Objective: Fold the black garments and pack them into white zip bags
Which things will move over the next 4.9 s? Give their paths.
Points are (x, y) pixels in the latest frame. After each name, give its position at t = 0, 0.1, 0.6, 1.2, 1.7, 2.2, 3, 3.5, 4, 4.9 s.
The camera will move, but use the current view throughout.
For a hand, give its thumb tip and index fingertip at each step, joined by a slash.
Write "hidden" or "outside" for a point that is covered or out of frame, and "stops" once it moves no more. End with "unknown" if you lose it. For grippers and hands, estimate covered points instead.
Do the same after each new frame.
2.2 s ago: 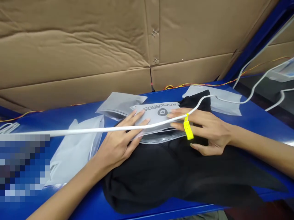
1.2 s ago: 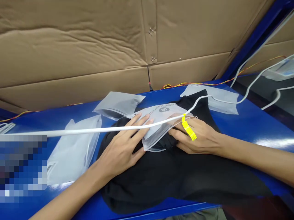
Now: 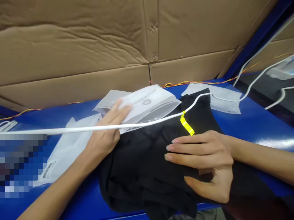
white zip bag with Rockbros logo: (145, 107) (154, 112) (157, 110) (94, 108) (64, 141) (64, 147) stops
black garment with white lettering: (165, 180) (163, 181) (159, 179) (159, 179) (160, 177) (156, 154) (164, 135) (161, 133) (159, 136) (164, 123)
left hand: (119, 120)/(131, 107) (126, 126)/(142, 112) (134, 127)/(144, 125) (123, 134)/(133, 140) (115, 135)/(114, 139) (146, 150)/(147, 127) (149, 131)/(139, 109) (144, 130)/(136, 107) (145, 141)/(140, 107) (132, 137)/(143, 126)
right hand: (184, 170)/(176, 171) (180, 174)/(174, 179) (179, 161)/(162, 158) (180, 162)/(162, 157) (177, 156)/(164, 158) (181, 144)/(165, 137) (180, 113)/(176, 116) (185, 126)/(172, 108) (169, 168)/(158, 135) (188, 119)/(190, 110)

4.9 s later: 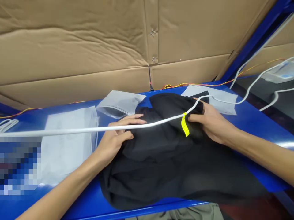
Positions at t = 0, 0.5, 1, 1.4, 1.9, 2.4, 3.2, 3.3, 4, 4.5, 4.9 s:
plain white zip bag: (120, 104) (120, 104) (120, 104) (120, 104) (120, 104) (120, 104) (120, 104) (120, 104) (123, 103) (127, 101) (130, 100)
black garment with white lettering: (163, 122) (161, 124) (164, 124) (164, 123) (166, 136) (152, 161) stops
left hand: (133, 135)/(144, 124) (135, 126)/(130, 124) (127, 118)/(128, 112) (126, 114)/(124, 107) (120, 158)/(132, 155) (139, 157)/(153, 142) (142, 136)/(146, 122) (143, 145)/(152, 125) (115, 120)/(119, 119) (129, 118)/(127, 101) (124, 116)/(127, 113)
right hand: (186, 119)/(188, 110) (196, 113)/(194, 102) (194, 108)/(195, 100) (199, 104)/(204, 97) (227, 133)/(218, 135) (219, 152)/(197, 144) (193, 159)/(190, 157) (187, 149)/(176, 134) (185, 147)/(171, 124) (186, 147)/(171, 127) (186, 147)/(171, 128)

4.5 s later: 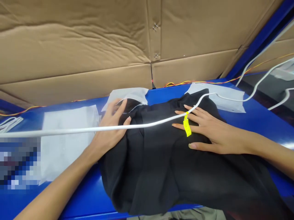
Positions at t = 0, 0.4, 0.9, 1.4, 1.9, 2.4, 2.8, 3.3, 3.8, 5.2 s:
plain white zip bag: (127, 99) (130, 98) (131, 98) (142, 97) (152, 109) (152, 110) (151, 109) (153, 108) (154, 109) (143, 113)
black garment with white lettering: (131, 105) (129, 102) (132, 98) (141, 97) (156, 119) (155, 119) (154, 117) (153, 118) (159, 132) (169, 150)
left hand: (129, 117)/(128, 100) (124, 115)/(127, 111) (126, 111)/(119, 98) (128, 110)/(119, 98) (138, 128)/(143, 120) (141, 130)/(149, 120) (142, 132)/(156, 113) (139, 129)/(146, 107) (139, 131)/(156, 118) (135, 130)/(151, 124)
right hand: (189, 147)/(173, 127) (189, 147)/(174, 127) (190, 151)/(174, 136) (190, 150)/(175, 136) (193, 139)/(179, 136) (174, 129)/(163, 126) (172, 134)/(156, 126) (168, 134)/(162, 124) (177, 131)/(159, 124) (191, 156)/(173, 154)

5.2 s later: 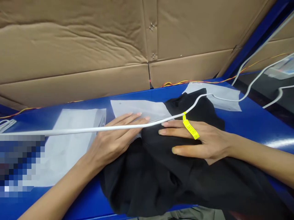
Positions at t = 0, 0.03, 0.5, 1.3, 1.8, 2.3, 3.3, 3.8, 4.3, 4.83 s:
plain white zip bag: (140, 113) (140, 113) (77, 101) (82, 124) stops
black garment with white lettering: (168, 150) (168, 150) (172, 146) (174, 137) (169, 129) (168, 133) (169, 121) (165, 124) (160, 127) (160, 125)
left hand: (133, 130)/(149, 124) (132, 130)/(149, 124) (93, 113)/(95, 95) (136, 132)/(139, 125) (153, 142)/(148, 134) (149, 139)/(147, 129) (143, 129)/(142, 110) (139, 122)/(132, 102) (148, 133)/(140, 106) (150, 135)/(141, 106)
right hand: (189, 155)/(171, 153) (188, 154)/(170, 153) (183, 146)/(173, 150) (190, 138)/(171, 134) (187, 142)/(166, 127) (176, 141)/(166, 126) (185, 103)/(181, 105) (180, 114)/(179, 113) (174, 139)/(167, 121) (180, 129)/(171, 126)

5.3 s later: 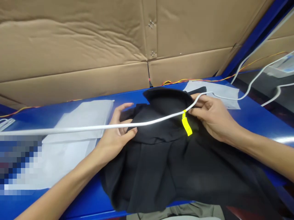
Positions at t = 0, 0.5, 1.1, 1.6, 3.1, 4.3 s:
black garment with white lettering: (163, 116) (163, 118) (162, 117) (165, 116) (159, 156) (162, 154)
right hand: (187, 114)/(186, 103) (189, 99)/(192, 97) (199, 110)/(197, 98) (199, 99)/(201, 87) (200, 135)/(187, 129) (184, 139)/(172, 119)

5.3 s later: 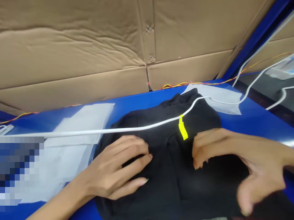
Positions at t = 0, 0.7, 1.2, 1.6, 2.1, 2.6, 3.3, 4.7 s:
black garment with white lettering: (161, 171) (170, 190) (173, 191) (176, 193) (169, 140) (172, 138) (176, 137) (157, 149)
left hand: (145, 182)/(153, 162) (128, 192)/(138, 196) unknown
right hand: (225, 208)/(199, 170) (222, 178)/(230, 203) unknown

